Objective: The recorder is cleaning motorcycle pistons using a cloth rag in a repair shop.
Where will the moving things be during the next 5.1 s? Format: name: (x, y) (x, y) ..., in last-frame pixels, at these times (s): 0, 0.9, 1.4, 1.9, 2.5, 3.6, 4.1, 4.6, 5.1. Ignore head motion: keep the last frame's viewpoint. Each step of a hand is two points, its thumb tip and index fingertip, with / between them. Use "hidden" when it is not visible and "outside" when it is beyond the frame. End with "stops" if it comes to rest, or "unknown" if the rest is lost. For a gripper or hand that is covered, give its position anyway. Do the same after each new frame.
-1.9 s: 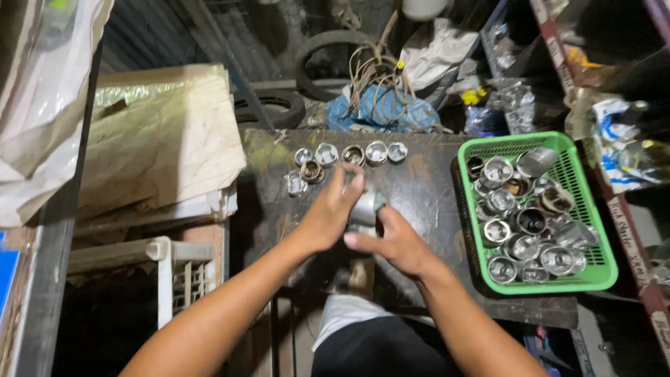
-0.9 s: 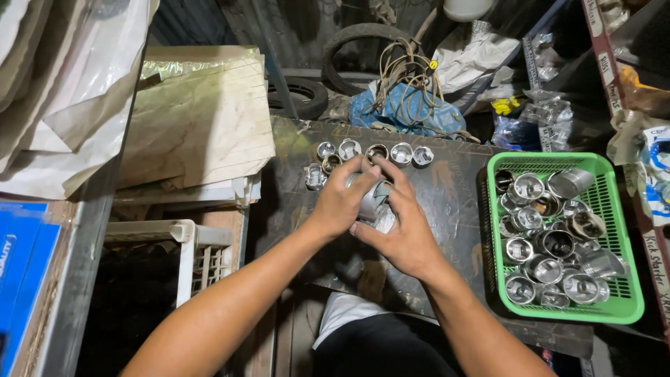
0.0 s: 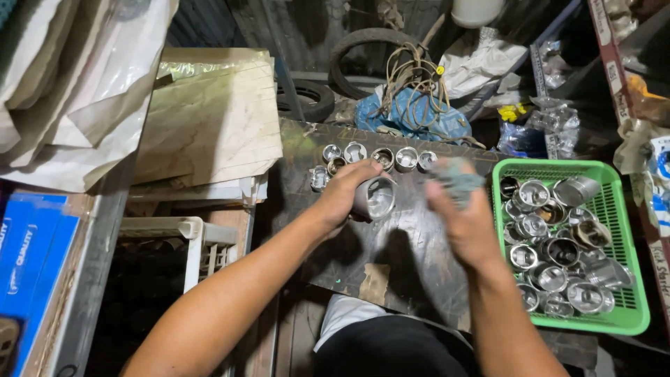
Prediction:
silver metal piston: (375, 197) (379, 202) (376, 197) (391, 211) (397, 216) (402, 219) (389, 199) (386, 193) (392, 200)
grey-green cloth rag: (457, 183) (402, 196) (387, 203) (404, 212) hidden (405, 244) (418, 194) (411, 205) (412, 210)
left hand: (383, 168)/(390, 171) (387, 166)/(395, 170) (386, 168)/(392, 174) (400, 187)/(401, 192) (407, 194)/(403, 202) (408, 203)/(402, 208) (398, 181)/(394, 185) (389, 173)/(387, 174) (397, 182)/(396, 178)
right hand: (421, 184)/(429, 163) (404, 189)/(397, 167) (391, 205)/(389, 199) (380, 204)/(392, 186) (388, 193)/(404, 200) (395, 209)/(405, 195) (398, 202)/(413, 171) (393, 211)/(397, 189) (390, 201)/(392, 199)

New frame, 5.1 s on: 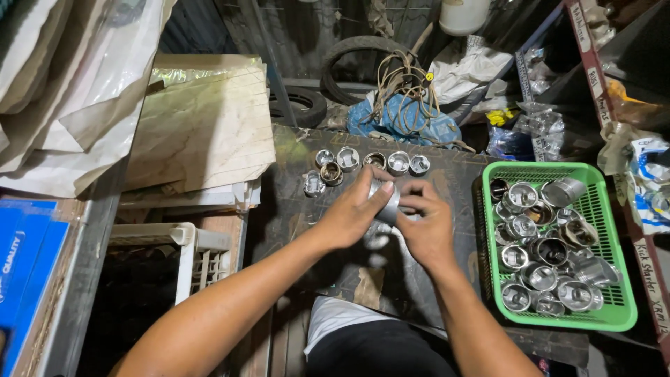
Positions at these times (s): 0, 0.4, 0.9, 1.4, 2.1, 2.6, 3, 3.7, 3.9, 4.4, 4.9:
silver metal piston: (386, 203) (375, 207) (379, 199) (365, 209) (376, 213) (379, 188) (386, 199) (381, 190) (385, 192) (381, 174) (386, 183)
grey-green cloth rag: (406, 213) (388, 222) (397, 206) (374, 205) (400, 201) (402, 192) (412, 201) (406, 198) (412, 203) (417, 174) (412, 193)
left hand: (391, 185)/(390, 182) (377, 178)/(386, 187) (374, 171)/(385, 175) (377, 178)/(371, 202) (379, 181)/(377, 203) (388, 182)/(376, 168) (395, 189)/(388, 178) (393, 189)/(382, 172) (396, 196)/(387, 178) (397, 170)/(385, 158) (395, 185)/(386, 162)
right hand: (385, 204)/(387, 202) (367, 242)/(360, 198) (387, 220)/(385, 198) (382, 212)/(385, 214) (400, 206)/(398, 204) (386, 209)/(384, 194) (386, 220)/(395, 207) (385, 213)/(383, 210) (383, 213)/(391, 213) (400, 188)/(408, 193) (387, 205)/(392, 204)

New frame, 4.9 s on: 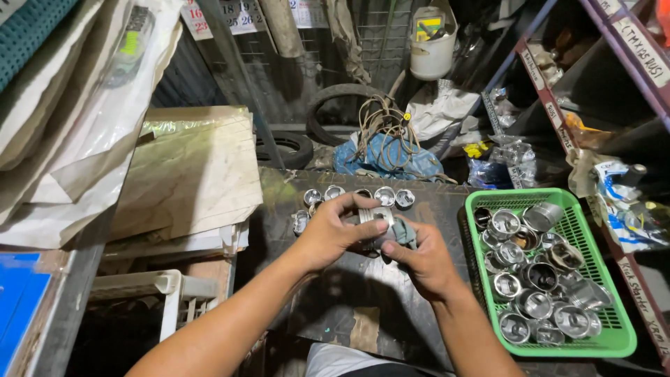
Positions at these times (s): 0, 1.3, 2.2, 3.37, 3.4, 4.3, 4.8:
silver metal piston: (376, 226) (385, 236) (382, 246) (380, 229) (381, 229) (384, 220) (372, 225)
grey-green cloth rag: (402, 235) (395, 214) (407, 246) (404, 215) (404, 215) (423, 225) (420, 219)
left hand: (384, 230)/(375, 206) (373, 214)/(376, 218) (377, 231)/(383, 226) (371, 214)/(371, 215) (371, 213)/(369, 215) (396, 241)/(377, 194) (367, 198)/(372, 213)
right hand: (379, 248)/(384, 247) (408, 214)/(393, 220) (395, 250)/(384, 229) (395, 224)/(399, 214) (393, 222)/(397, 217) (409, 219)/(408, 216) (416, 224)/(413, 212)

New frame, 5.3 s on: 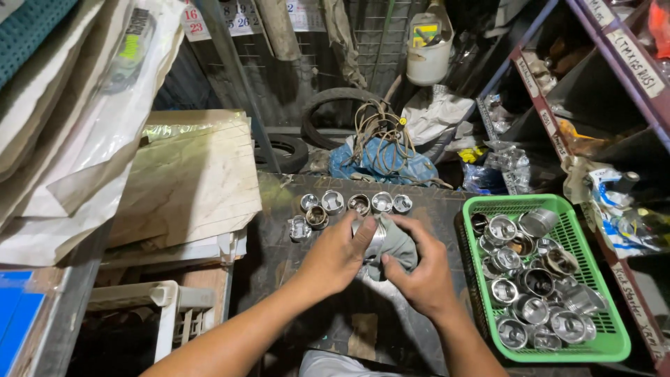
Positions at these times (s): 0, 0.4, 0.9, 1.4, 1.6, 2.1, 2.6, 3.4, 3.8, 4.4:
silver metal piston: (373, 240) (379, 244) (386, 250) (387, 255) (390, 257) (401, 264) (377, 262) (382, 238) (392, 252) (394, 243)
grey-green cloth rag: (395, 247) (403, 248) (408, 258) (413, 268) (421, 274) (424, 276) (411, 268) (414, 249) (427, 246) (422, 257)
left hand: (371, 224)/(362, 238) (383, 247)/(371, 227) (388, 256)/(389, 225) (398, 266)/(394, 241) (406, 276)/(402, 246) (401, 252)/(402, 246) (377, 242)/(381, 248) (393, 244)/(384, 218) (400, 275)/(403, 238) (396, 265)/(406, 225)
right hand: (388, 262)/(386, 220) (394, 258)/(403, 247) (405, 260)/(399, 232) (410, 275)/(408, 251) (416, 278)/(411, 265) (411, 289)/(419, 240) (399, 287)/(397, 244) (407, 262)/(406, 231) (422, 242)/(420, 230) (418, 264)/(411, 226)

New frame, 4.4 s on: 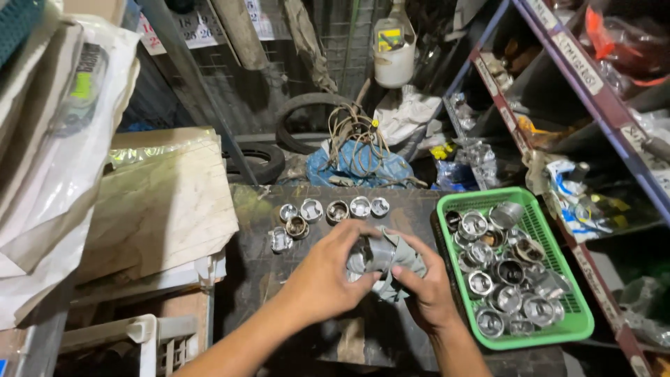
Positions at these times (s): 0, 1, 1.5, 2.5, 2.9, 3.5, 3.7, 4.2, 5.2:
silver metal piston: (370, 254) (371, 252) (371, 260) (386, 253) (389, 255) (377, 258) (380, 268) (380, 279) (361, 261)
grey-green cloth rag: (399, 265) (402, 252) (388, 266) (396, 288) (400, 291) (403, 277) (396, 284) (407, 275) (373, 279)
left hand: (372, 278)/(379, 237) (368, 278)/(364, 229) (361, 239)/(361, 278) (387, 287)/(386, 237) (383, 286)/(392, 240) (382, 281)/(384, 246) (389, 280)/(389, 260) (385, 301)/(397, 255) (365, 254)/(370, 245)
right hand: (395, 273)/(387, 234) (393, 260)/(392, 229) (374, 282)/(380, 235) (408, 265)/(392, 237) (416, 259)/(397, 240) (414, 289)/(400, 232) (391, 292)/(394, 253) (412, 250)/(405, 236) (376, 273)/(371, 262)

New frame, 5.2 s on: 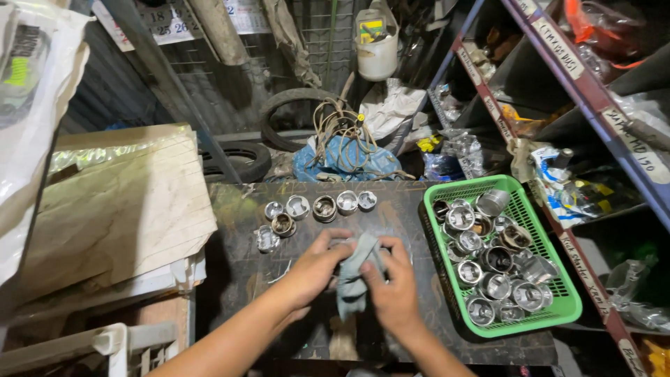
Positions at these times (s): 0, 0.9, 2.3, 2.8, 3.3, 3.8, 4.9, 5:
silver metal piston: (345, 254) (366, 246) (362, 283) (391, 285) (440, 262) (483, 243) hidden hidden
grey-green cloth rag: (358, 272) (381, 277) (396, 264) (412, 278) (463, 284) (513, 269) (499, 233) (501, 230)
left hand: (349, 247)/(355, 237) (362, 274)/(370, 221) (374, 304)/(388, 245) (397, 322)/(394, 271) (429, 279)/(440, 250) (487, 240)/(489, 229) (510, 246)/(495, 219) (508, 246)/(492, 222)
right hand: (361, 266)/(356, 255) (370, 279)/(375, 276) (398, 265)/(393, 262) (412, 270)/(404, 260) (462, 296)/(450, 286) (525, 278)/(526, 266) (493, 228)/(496, 234) (495, 227)/(492, 231)

